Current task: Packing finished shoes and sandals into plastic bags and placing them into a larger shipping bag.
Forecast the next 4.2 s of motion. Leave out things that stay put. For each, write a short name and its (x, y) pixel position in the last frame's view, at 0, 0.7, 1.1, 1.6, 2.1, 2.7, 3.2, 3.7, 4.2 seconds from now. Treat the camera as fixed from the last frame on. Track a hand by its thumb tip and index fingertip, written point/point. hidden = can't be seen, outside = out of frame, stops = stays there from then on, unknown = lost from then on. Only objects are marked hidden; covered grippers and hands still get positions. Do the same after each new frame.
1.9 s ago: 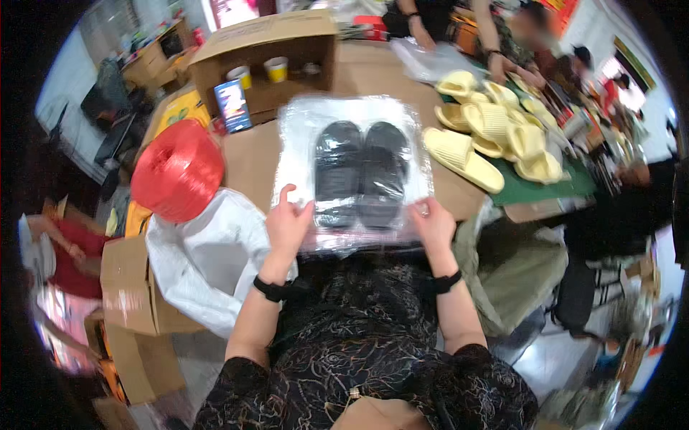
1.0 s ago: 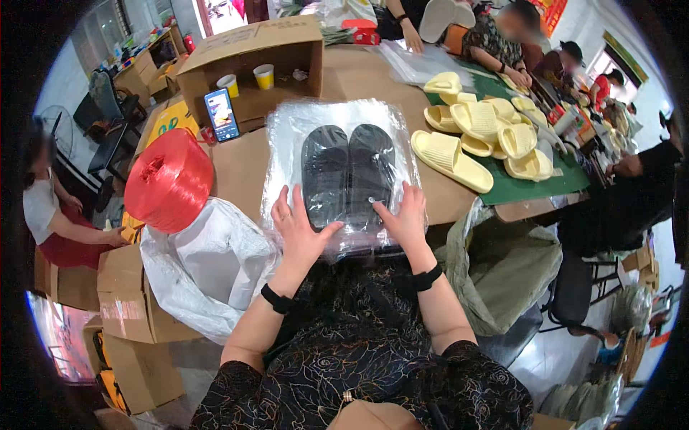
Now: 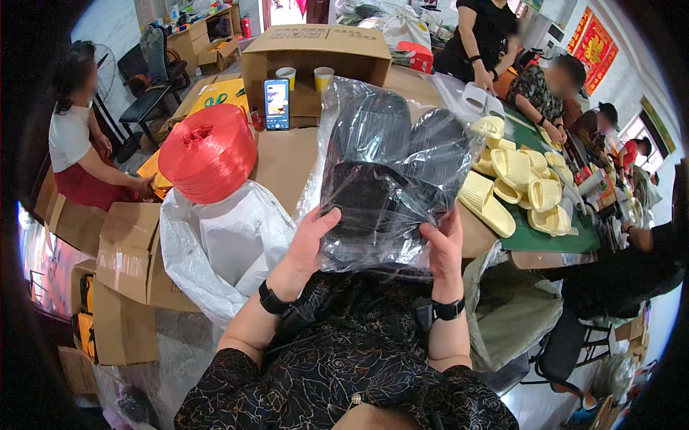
black sandals in clear plastic bag: (393, 172) (368, 171) (188, 279) (241, 265) (219, 278) hidden hidden hidden hidden
white woven shipping sack: (226, 245) (226, 245) (226, 245) (244, 238) (242, 245) (220, 252) (216, 251) (215, 260) (218, 267)
left hand: (339, 212)/(347, 198) (335, 232)/(338, 210) (158, 301)/(162, 276) (227, 270)/(233, 268) (198, 262)/(202, 269) (235, 304)/(236, 305) (232, 287)/(230, 292) (218, 308)/(212, 307) (214, 312)/(201, 311)
right hand: (418, 228)/(442, 190) (389, 219)/(409, 193) (302, 298)/(280, 279) (271, 322)/(263, 317) (292, 283)/(309, 269) (246, 258)/(232, 254) (250, 254)/(236, 248) (256, 251)/(247, 227) (296, 277)/(292, 235)

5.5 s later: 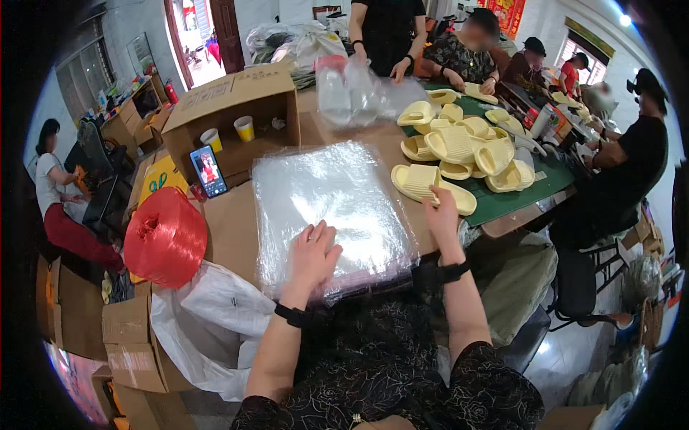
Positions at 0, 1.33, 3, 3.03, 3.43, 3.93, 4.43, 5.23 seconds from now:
pair of yellow sandals: (433, 187) (368, 152) (317, 225) (321, 222) (392, 230) (400, 246) (400, 250) (387, 261)
clear plastic bag: (332, 215) (332, 215) (332, 215) (332, 215) (332, 215) (332, 215) (311, 213) (308, 210)
left hand: (337, 249)/(330, 230) (337, 248)/(329, 229) (339, 248)/(334, 230) (341, 249)/(335, 229) (336, 261)/(328, 233) (335, 278)/(329, 248) (329, 268)/(323, 250) (314, 243)/(312, 240)
right hand: (419, 202)/(427, 188) (380, 127)/(377, 119) (325, 222)/(336, 223) (334, 219)/(345, 221) (402, 234)/(407, 231) (412, 251)/(417, 251) (411, 253)/(416, 252) (398, 264)/(405, 261)

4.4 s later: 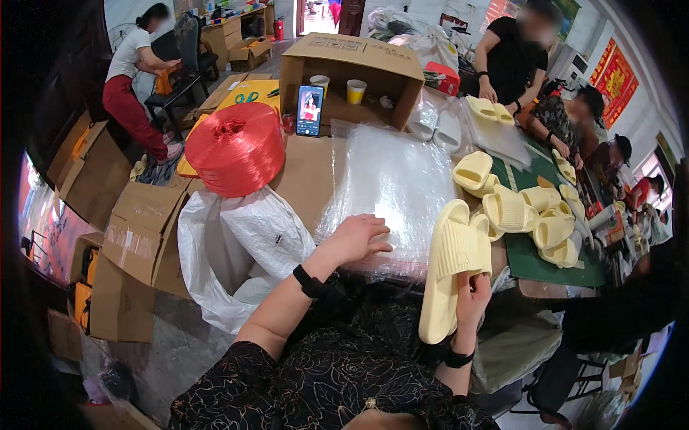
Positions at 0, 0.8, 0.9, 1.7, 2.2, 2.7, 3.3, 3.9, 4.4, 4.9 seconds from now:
pair of yellow sandals: (456, 263) (443, 267) (440, 266) (450, 267) (430, 272) (430, 266) (399, 215) (402, 202) stops
clear plastic bag: (390, 193) (389, 190) (389, 189) (396, 192) (410, 195) (440, 192) (475, 188) (424, 209) (444, 217) (447, 224)
left hand: (384, 249)/(386, 231) (383, 221)/(380, 218) (384, 222)/(380, 218) (380, 216)/(381, 215) (381, 211)/(389, 208) (402, 239)/(415, 227) (405, 260)/(425, 250) (333, 220)/(327, 225) (339, 250)/(333, 255) (319, 251)/(319, 243)
right hand: (463, 271)/(466, 272) (449, 275)/(455, 275) (446, 275)/(451, 274) (456, 279)/(460, 277) (432, 283)/(442, 285) (421, 272)/(431, 274) (421, 214)/(409, 210) (414, 299)/(416, 276) (451, 261)/(450, 263) (461, 264)/(457, 265)

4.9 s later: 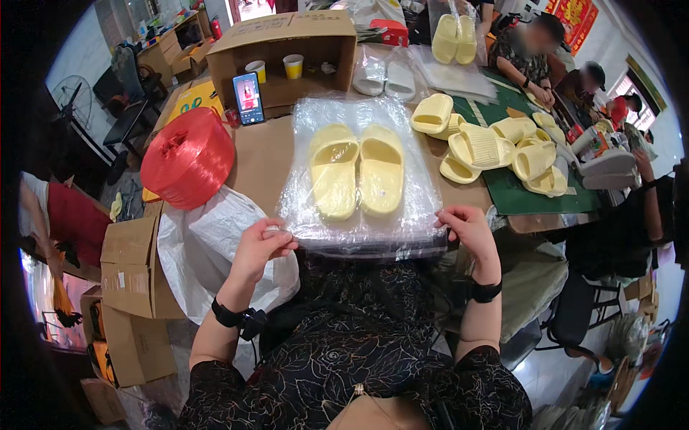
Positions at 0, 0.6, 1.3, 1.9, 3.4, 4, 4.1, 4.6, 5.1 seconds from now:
white woven shipping sack: (213, 249) (213, 249) (213, 249) (213, 249) (213, 249) (213, 249) (213, 249) (213, 249) (224, 260)
pair of yellow sandals: (356, 170) (360, 157) (355, 153) (358, 157) (191, 232) (246, 281) (249, 276) hidden hidden
clear plastic bag: (360, 177) (362, 162) (359, 164) (360, 161) (193, 228) (247, 281) (249, 276) hidden hidden
left hand: (288, 235)/(288, 228) (288, 206)/(291, 201) (339, 223)/(340, 192) (327, 187)/(305, 173) (153, 283)/(150, 250) (233, 251)/(228, 241) (237, 232)/(231, 220) (214, 243)/(211, 240) (220, 244)/(214, 241)
right hand: (440, 214)/(437, 216) (448, 184)/(450, 179) (374, 230)/(373, 198) (385, 187)/(402, 183) (386, 206)/(390, 197) (388, 207)/(392, 200) (389, 207)/(392, 200) (374, 209)/(377, 204) (265, 276)/(267, 277)

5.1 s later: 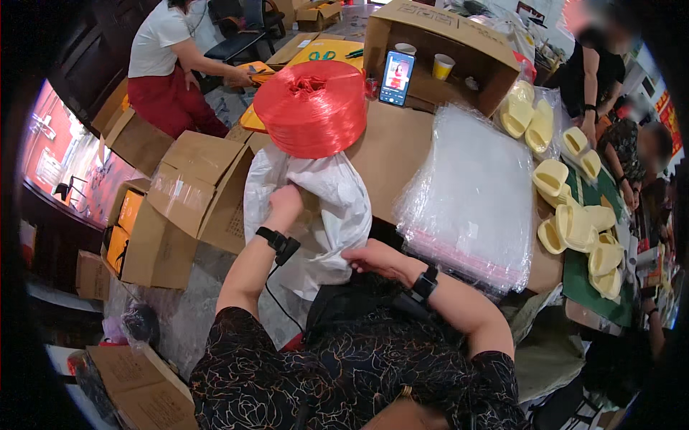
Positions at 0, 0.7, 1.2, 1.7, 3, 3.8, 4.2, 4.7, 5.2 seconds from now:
white woven shipping sack: (312, 220) (315, 223) (325, 214) stops
pair of yellow sandals: (568, 229) (568, 229) (567, 227) (542, 191) (465, 222) (497, 216) (524, 246) (535, 293) (500, 278)
clear plastic bag: (469, 193) (469, 193) (469, 193) (469, 193) (469, 193) (469, 193) (469, 181) (473, 186) (484, 184)
left hand: (303, 199)/(297, 193) (309, 232)/(303, 229) (443, 259)/(463, 226) (447, 240)/(460, 219) (455, 239)/(462, 213) (450, 243)/(461, 218) (445, 248)/(458, 227) (466, 214)/(471, 206) (478, 221)/(490, 207)
right hand: (345, 254)/(345, 256) (405, 253)/(398, 237) (573, 232)/(588, 239) (559, 196)/(555, 201) (467, 229)/(476, 213) (495, 208)/(503, 219) (526, 248)/(528, 256) (532, 299)/(534, 291) (493, 281)/(500, 288)

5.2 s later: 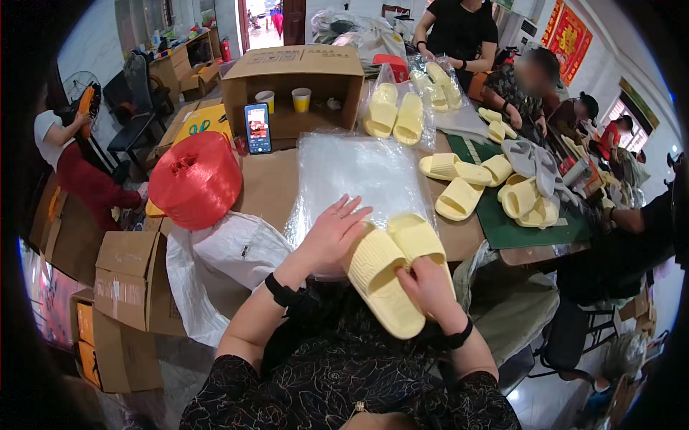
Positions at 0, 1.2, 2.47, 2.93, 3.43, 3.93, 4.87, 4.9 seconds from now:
pair of yellow sandals: (396, 267) (365, 200) (365, 200) (365, 200) (365, 200) (365, 200) (404, 179) (406, 179)
clear plastic bag: (357, 191) (363, 207) (365, 199) (363, 197) (363, 193) (363, 192) (408, 170) (409, 169)
left hand: (359, 226)/(367, 209) (309, 265)/(317, 243) (305, 228)/(299, 224) (339, 246)/(344, 224) (329, 229)/(311, 219) (352, 225)/(343, 221) (361, 233)/(372, 213) (362, 233)/(372, 213)
right hand: (400, 271)/(413, 273) (447, 249)/(445, 238) (415, 235)/(421, 241) (390, 238)/(393, 228) (388, 239)/(404, 225) (393, 238)/(406, 225) (410, 235)/(415, 223) (411, 233)/(417, 221)

